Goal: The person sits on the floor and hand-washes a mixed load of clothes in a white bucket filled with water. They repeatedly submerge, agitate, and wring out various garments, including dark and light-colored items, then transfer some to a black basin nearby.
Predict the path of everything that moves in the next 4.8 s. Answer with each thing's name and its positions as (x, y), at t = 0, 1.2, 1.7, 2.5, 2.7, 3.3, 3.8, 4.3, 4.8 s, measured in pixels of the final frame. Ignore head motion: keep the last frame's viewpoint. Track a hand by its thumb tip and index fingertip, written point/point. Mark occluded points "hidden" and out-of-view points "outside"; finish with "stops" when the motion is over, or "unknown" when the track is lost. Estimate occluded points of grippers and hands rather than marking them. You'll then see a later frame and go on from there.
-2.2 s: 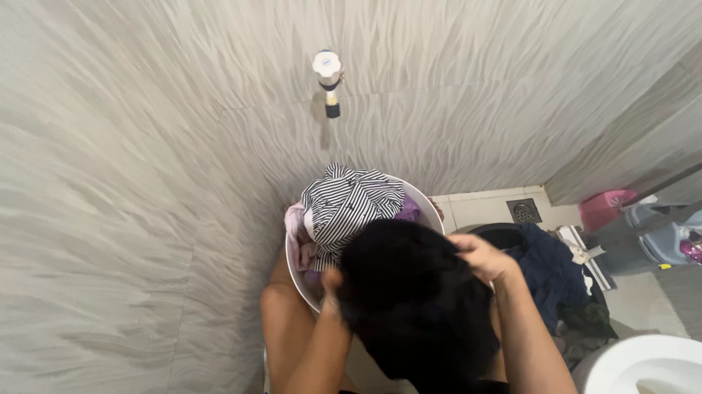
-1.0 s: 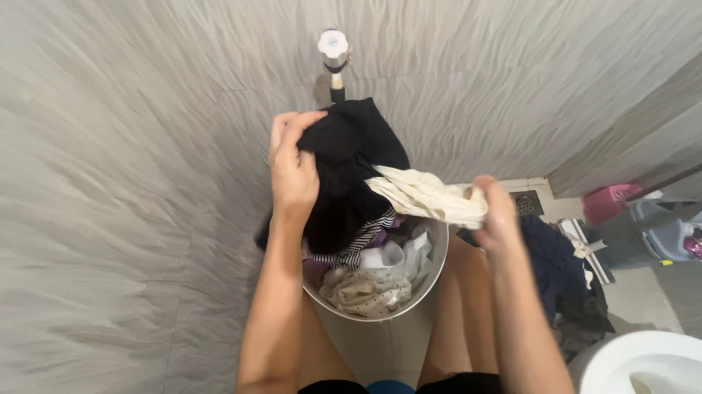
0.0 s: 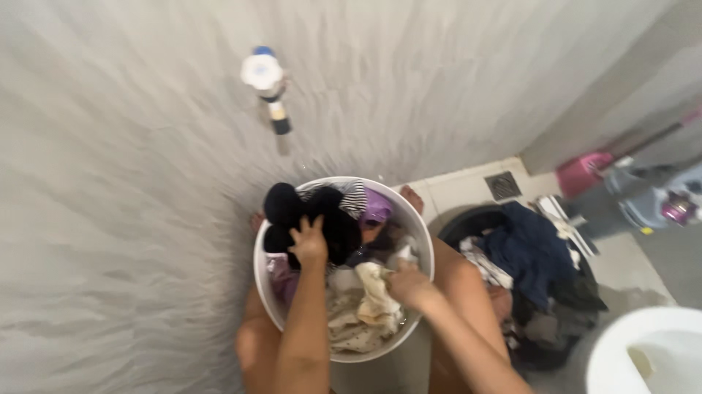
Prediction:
cream cloth: (375, 295) (444, 286) stops
cream garment with blue print: (486, 263) (498, 277) (480, 239) (399, 295) (392, 310) (363, 315) (373, 297) (376, 307) (376, 307)
left hand: (317, 232)/(319, 216) (466, 270)/(490, 246) (485, 221)/(481, 218) (376, 279)/(393, 279) (364, 313)/(373, 308) (357, 331)/(337, 325) (408, 300)/(403, 293) (479, 271)/(480, 263) (493, 228)/(487, 214)
right hand: (387, 286)/(381, 278) (521, 268)/(529, 263) (497, 265)/(511, 242) (411, 253)/(403, 237) (408, 261)/(405, 260) (394, 305)/(365, 295) (497, 266)/(491, 258) (510, 276)/(518, 271) (579, 245)/(596, 239)

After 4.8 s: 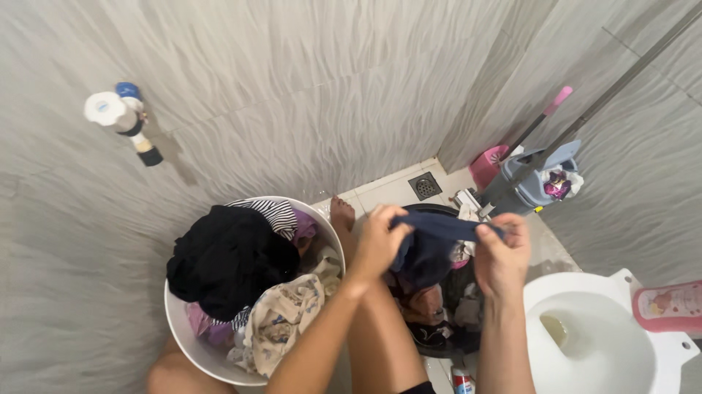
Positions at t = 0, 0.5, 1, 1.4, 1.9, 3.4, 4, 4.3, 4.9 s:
navy T-shirt with blue graphic: (430, 243) (420, 217) (461, 256) (462, 246) (396, 262) (286, 348) (246, 302) (230, 355) outside
left hand: (408, 225)/(402, 213) (432, 200)/(404, 174) (423, 250)/(417, 244) (446, 253)/(460, 253) (356, 227)/(373, 232) (274, 336)/(261, 308) (228, 323)/(220, 293) (209, 356)/(221, 325) outside/(229, 381)
right hand: (482, 231)/(495, 223) (432, 238)/(441, 229) (501, 227)/(495, 211) (468, 252)/(473, 237) (430, 297)/(442, 249) (369, 352)/(366, 337) (335, 293)/(327, 276) (319, 296)/(302, 284) (347, 311)/(358, 314)

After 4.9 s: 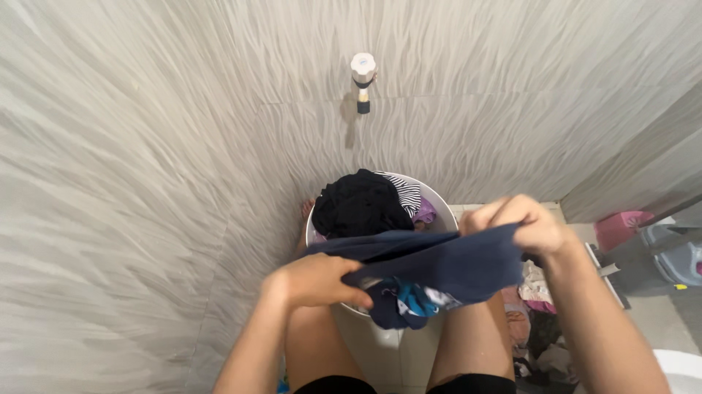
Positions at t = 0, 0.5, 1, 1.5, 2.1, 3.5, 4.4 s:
navy T-shirt with blue graphic: (422, 271) (363, 212) (369, 187) (374, 206) (379, 194) (385, 203) (385, 203)
small white cloth: (579, 276) (579, 276) (579, 276) (579, 276) (579, 276) (554, 253) (348, 233)
left hand: (365, 293)/(363, 282) (363, 213)/(370, 185) (384, 230)/(365, 217) (368, 243)/(366, 229) (393, 225)/(385, 223) (540, 264)/(543, 241) (363, 262)/(351, 231)
right hand: (500, 243)/(504, 252) (395, 255)/(397, 222) (388, 204)/(378, 177) (381, 241)/(377, 215) (432, 212)/(427, 206) (562, 264)/(571, 265) (397, 263)/(395, 260)

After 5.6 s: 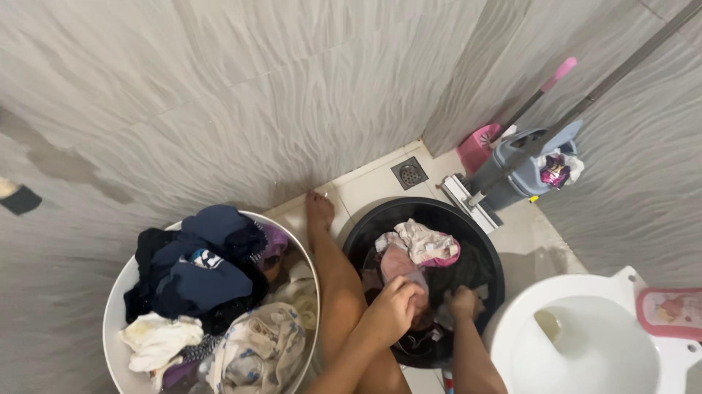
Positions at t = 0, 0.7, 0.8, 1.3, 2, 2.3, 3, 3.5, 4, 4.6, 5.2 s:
cream garment with blue print: (261, 350) (261, 350) (261, 350) (261, 350) (261, 350) (246, 339) (255, 340) (249, 355) (249, 355) (249, 355) hidden
dark green and grey clothes bunch: (466, 287) (314, 193) (242, 207) (179, 260) (214, 261) (192, 270) stops
pale pink and brown clothes bunch: (401, 274) (401, 274) (401, 274) (401, 274) (401, 274) (401, 274) (401, 274) (401, 274) (408, 280) (372, 271) (214, 362)
left hand: (414, 298)/(420, 290) (327, 268)/(304, 233) (277, 268)/(259, 244) (219, 296)/(186, 264) (220, 284)/(222, 284) (243, 307)/(225, 288) (282, 295)/(282, 288) (367, 267)/(375, 264) (370, 285)/(380, 285) (389, 309)/(352, 235) (258, 358)/(230, 306)
right hand: (445, 287)/(458, 289) (364, 268)/(380, 265) (323, 262)/(327, 256) (251, 278)/(226, 249) (256, 268)/(235, 250) (260, 291)/(246, 268) (290, 306)/(279, 298) (399, 271)/(398, 263) (393, 303)/(401, 280) (396, 282)/(399, 261) (278, 333)/(260, 287)

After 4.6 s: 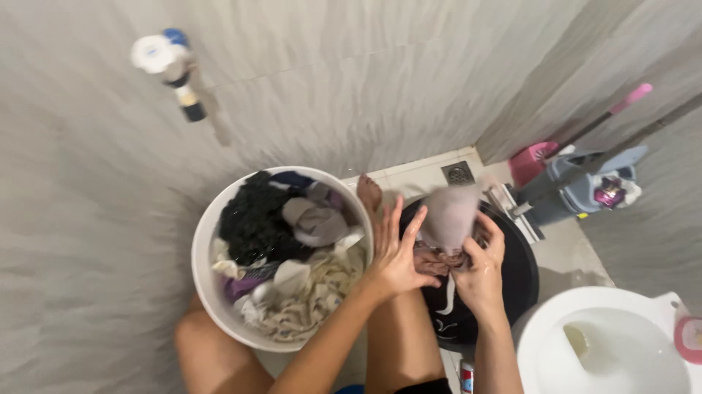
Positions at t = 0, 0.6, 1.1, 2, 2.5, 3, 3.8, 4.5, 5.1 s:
pale pink and brown clothes bunch: (444, 232) (276, 300) (298, 302) stops
black garment with white trim: (448, 312) (448, 312) (448, 312) (448, 312) (433, 311) (455, 263) (398, 219) (327, 274) (313, 312)
left hand: (439, 280)/(421, 206) (305, 311)/(289, 260) (308, 319)/(312, 276) (439, 246)/(441, 244) (446, 270)/(450, 269) (422, 238)/(418, 219) (368, 167)/(369, 186) (282, 261)/(284, 251) (270, 271)/(324, 258)
right hand: (446, 260)/(453, 240) (327, 292)/(318, 247) (334, 300)/(313, 278) (449, 272)/(448, 263) (418, 311)/(443, 303) (479, 276)/(474, 257) (457, 215)/(472, 190) (395, 201)/(384, 203) (326, 257)/(319, 262)

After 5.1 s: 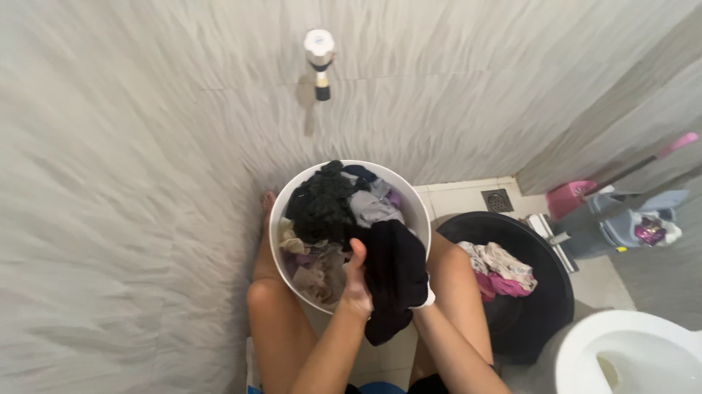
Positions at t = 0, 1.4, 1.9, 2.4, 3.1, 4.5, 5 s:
black garment with white trim: (393, 274) (330, 214) (335, 216) (343, 193) (347, 201) stops
pink and floral clothes bunch: (500, 270) (500, 270) (500, 270) (500, 270) (498, 268) (485, 255) (426, 176)
left hand: (352, 238)/(396, 237) (344, 265)/(337, 221) (329, 244)/(328, 225) (370, 222)/(365, 212) (482, 264)/(482, 262) (483, 225)/(484, 220) (430, 212)/(418, 191)
right hand: (387, 243)/(378, 248) (359, 239)/(357, 212) (347, 236)/(351, 218) (378, 208)/(371, 199) (499, 273)/(523, 257) (485, 260)/(477, 258) (427, 196)/(439, 186)

